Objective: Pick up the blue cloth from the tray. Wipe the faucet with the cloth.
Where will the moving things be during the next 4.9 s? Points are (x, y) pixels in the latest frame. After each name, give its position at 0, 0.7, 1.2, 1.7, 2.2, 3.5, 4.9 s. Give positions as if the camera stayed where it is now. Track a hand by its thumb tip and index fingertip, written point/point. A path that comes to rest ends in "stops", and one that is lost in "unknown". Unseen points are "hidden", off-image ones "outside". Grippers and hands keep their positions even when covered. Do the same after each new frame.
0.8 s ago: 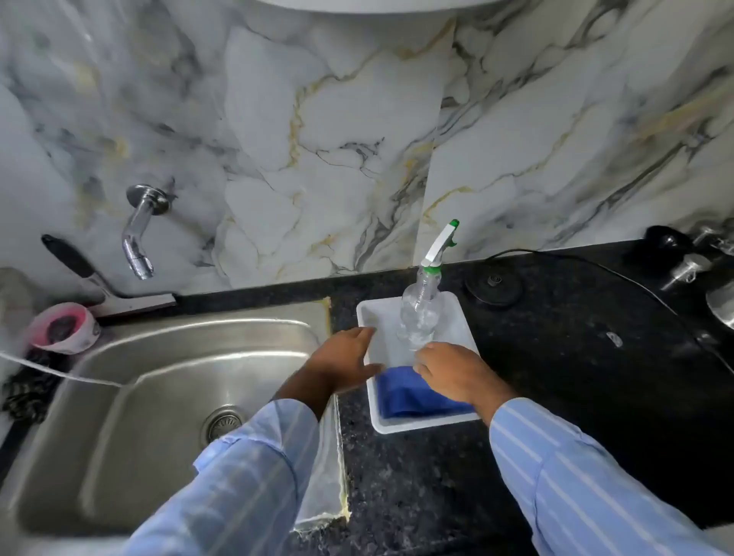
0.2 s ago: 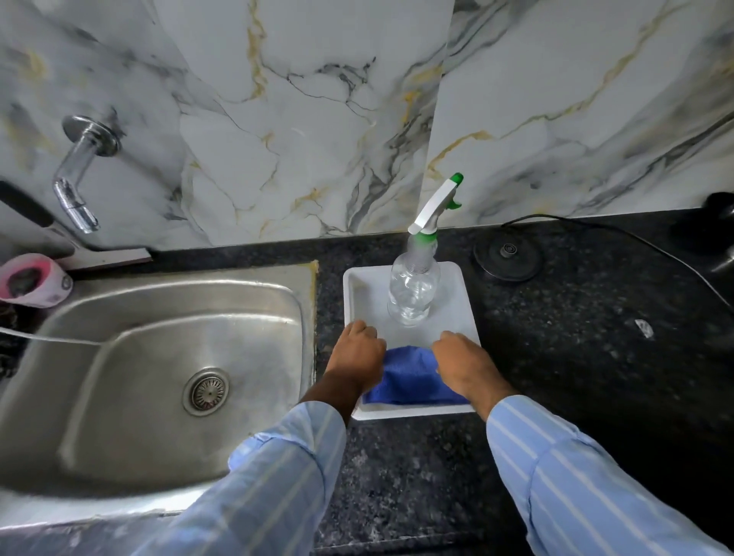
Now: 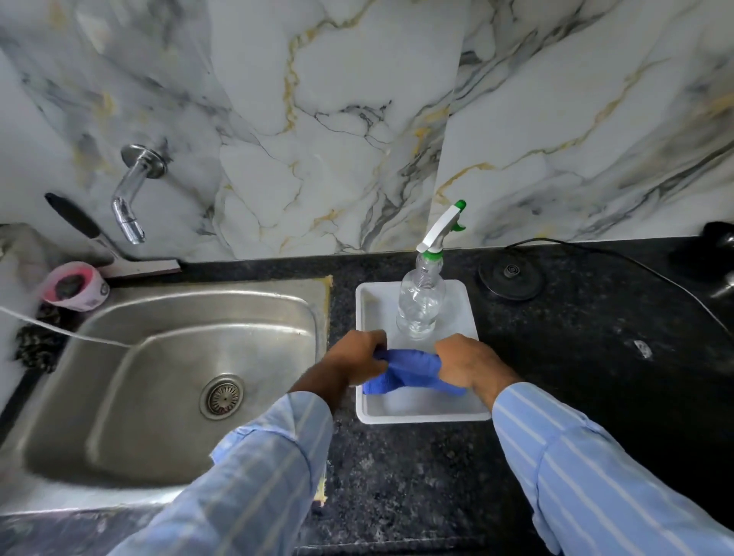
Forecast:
blue cloth: (409, 373) (194, 227) (103, 155) (166, 171) (159, 170) (139, 197) (144, 171)
left hand: (379, 362)/(381, 355) (152, 209)/(126, 194) (56, 149)/(69, 140) (157, 170)/(149, 172) (166, 175)/(173, 187) (139, 204)/(125, 199) (147, 191)/(128, 179)
right hand: (443, 361)/(444, 360) (260, 221)/(266, 221) (164, 147)/(173, 131) (135, 79)/(130, 38) (133, 64)/outside (127, 66)/(89, 2) (127, 64)/(90, 0)

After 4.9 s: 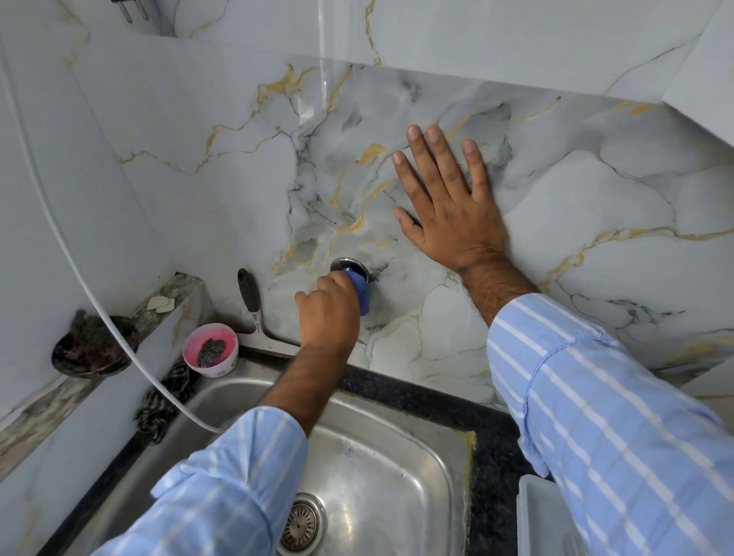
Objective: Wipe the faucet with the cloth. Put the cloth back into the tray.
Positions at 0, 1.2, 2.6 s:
blue cloth: (357, 291) (341, 418) outside
left hand: (344, 306)/(330, 288) (344, 415)/(324, 396) outside
right hand: (403, 201)/(408, 147) (405, 211)/(409, 149) outside

